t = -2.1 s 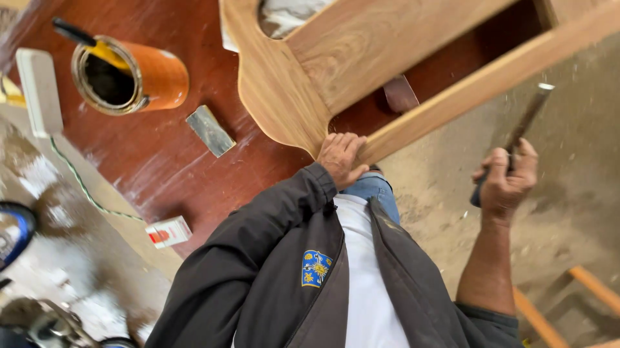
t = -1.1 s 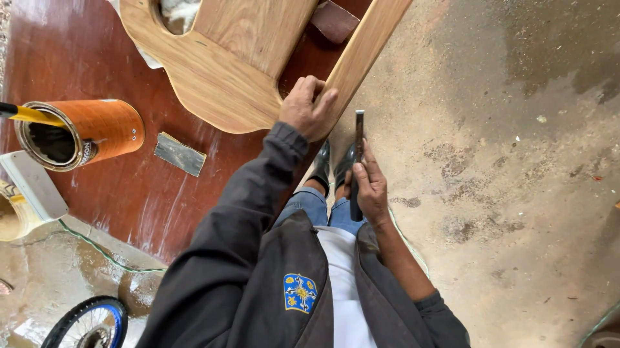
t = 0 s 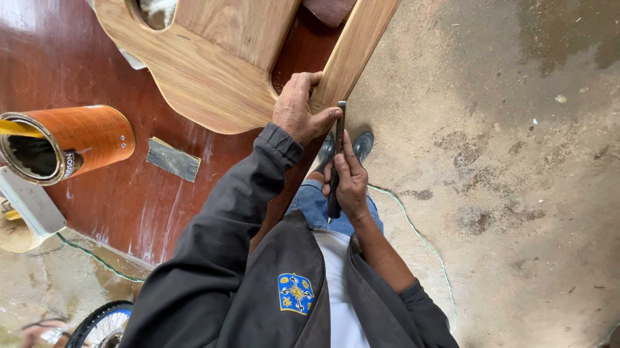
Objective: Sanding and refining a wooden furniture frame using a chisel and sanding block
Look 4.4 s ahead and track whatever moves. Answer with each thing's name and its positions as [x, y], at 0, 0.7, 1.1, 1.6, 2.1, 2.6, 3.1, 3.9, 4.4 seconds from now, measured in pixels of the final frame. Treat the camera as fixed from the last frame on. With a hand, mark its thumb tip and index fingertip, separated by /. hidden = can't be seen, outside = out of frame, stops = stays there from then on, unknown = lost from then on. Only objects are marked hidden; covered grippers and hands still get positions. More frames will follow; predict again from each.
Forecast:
chisel with dark blue handle: [338, 159] [341, 148] [340, 150] [339, 151] [390, 128] [436, 71] [454, 22] outside outside
left hand: [341, 111]/[321, 75] [345, 102]/[320, 79] [345, 103]/[320, 80] [344, 102]/[318, 82] [352, 85]/[318, 79] [365, 63]/[328, 60] [358, 75]/[325, 67] [399, 26]/[395, 31] [395, 22]/[394, 28]
right hand: [340, 155]/[345, 132] [344, 147]/[349, 122] [343, 147]/[349, 123] [341, 147]/[347, 124] [394, 123]/[385, 109] [434, 66]/[424, 68] [442, 16]/[440, 32] outside outside

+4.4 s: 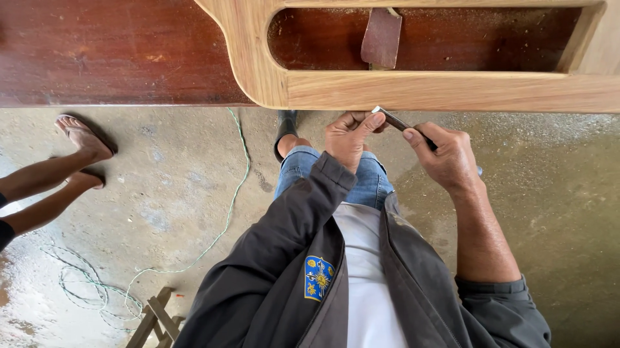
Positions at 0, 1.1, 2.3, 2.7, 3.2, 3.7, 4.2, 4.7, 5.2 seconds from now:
chisel with dark blue handle: [426, 140] [423, 138] [423, 134] [400, 132] [383, 132] [376, 131] stops
left hand: [382, 115]/[378, 116] [375, 115]/[370, 116] [375, 115]/[371, 118] [355, 113]/[352, 115] [335, 113]/[333, 115] [328, 112]/[325, 116] stops
right hand: [409, 134]/[412, 136] [404, 131]/[407, 133] [405, 131]/[409, 133] [384, 128]/[389, 130] [362, 126]/[370, 130] [357, 126]/[364, 133] [355, 126]/[363, 131] [351, 124]/[358, 131] [353, 127]/[359, 134]

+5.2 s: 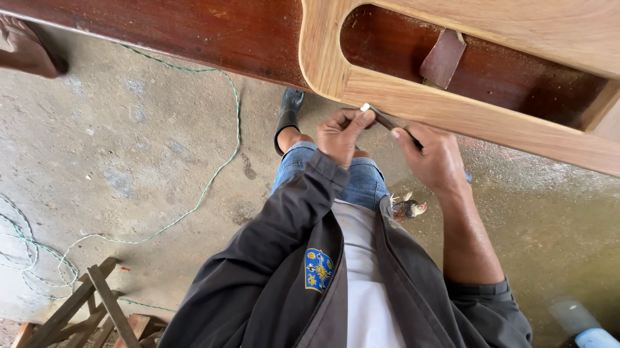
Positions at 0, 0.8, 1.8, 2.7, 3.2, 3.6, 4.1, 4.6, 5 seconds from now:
chisel with dark blue handle: [415, 142] [418, 143] [411, 139] [436, 149] [464, 176] [470, 181] [451, 164] [452, 160] [457, 162]
left hand: [373, 111]/[368, 114] [376, 114]/[370, 115] [367, 110]/[363, 112] [355, 101]/[343, 106] [368, 102]/[365, 114] [359, 99]/[354, 115] [423, 135]/[418, 129] [424, 131]/[420, 129] [431, 131]/[425, 131]
right hand: [399, 132]/[402, 140] [400, 133]/[406, 139] [393, 131]/[397, 136] [428, 148]/[424, 152] [461, 173]/[452, 162] [465, 184]/[458, 169] [448, 167]/[440, 156] [448, 162]/[442, 154] [452, 164]/[447, 155]

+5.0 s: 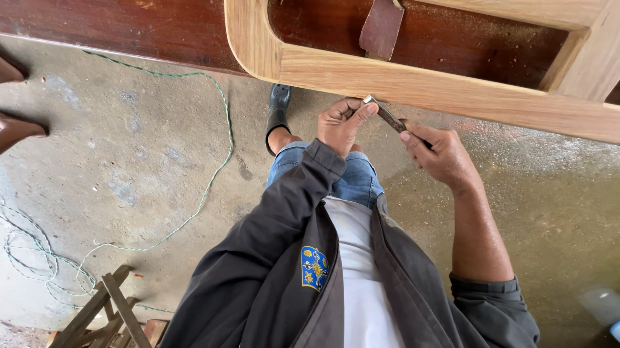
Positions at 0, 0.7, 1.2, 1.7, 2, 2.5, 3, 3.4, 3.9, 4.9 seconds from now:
chisel with dark blue handle: [409, 133] [397, 125] [412, 152] [462, 178] [487, 176] [485, 164] [457, 157] [479, 177] [618, 185] outside
left hand: [376, 102]/[371, 103] [356, 101]/[352, 103] [317, 82]/[339, 99] [437, 109]/[421, 113] [361, 87]/[354, 98] [385, 95]/[378, 108] [348, 89]/[342, 100] [380, 97]/[371, 113] [504, 118]/[497, 130] [585, 145]/[565, 150]
right hand: [404, 136]/[401, 128] [389, 130]/[384, 119] [409, 160]/[404, 150] [459, 180]/[451, 171] [483, 179]/[476, 168] [481, 168]/[471, 157] [454, 162]/[443, 150] [477, 180]/[466, 170] [614, 191]/[600, 177] outside

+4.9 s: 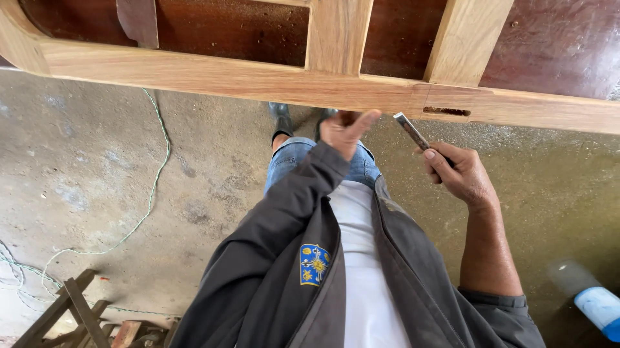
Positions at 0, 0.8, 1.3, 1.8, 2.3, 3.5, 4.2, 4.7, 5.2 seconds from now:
chisel with dark blue handle: [431, 153] [411, 91] [334, 33] outside outside outside outside outside outside
maroon sandpaper piece: [139, 19] [139, 19] outside [53, 14] hidden hidden hidden hidden hidden
left hand: [377, 119]/[367, 126] [128, 73]/[132, 94] [145, 2]/outside [59, 15]/outside [162, 79]/[123, 80] [55, 55]/[20, 69] [22, 63]/outside [52, 63]/[22, 76] [102, 61]/[72, 72]
right hand: [427, 153]/[418, 159] [369, 117]/[362, 115] [247, 78]/[242, 66] outside outside outside outside outside outside

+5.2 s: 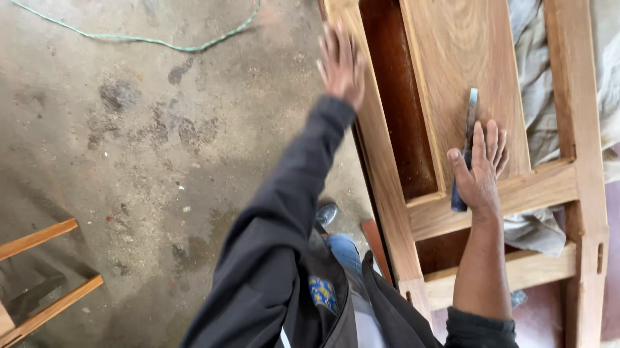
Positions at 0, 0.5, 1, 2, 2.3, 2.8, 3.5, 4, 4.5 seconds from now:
dark gray sanding pad: [516, 298] [516, 298] [516, 298] [516, 298] [516, 298] [514, 302] [511, 308] [486, 329] [398, 266]
left hand: [363, 58]/[342, 30] [391, 166]/[376, 138] [388, 158]/[377, 133] [387, 160]/[376, 130] [384, 147]/[367, 120] [400, 201]/[386, 180] [421, 262]/[413, 238] [354, 258]/[354, 245] [362, 271]/[363, 262]
right hand: [454, 151]/[479, 123] [476, 168]/[490, 133] [487, 215]/[497, 184] [471, 201]/[482, 175] [474, 210]/[483, 179] [532, 324]/[530, 273] [504, 311]/[536, 304] [468, 318]/[481, 320] [389, 255]/[403, 256]

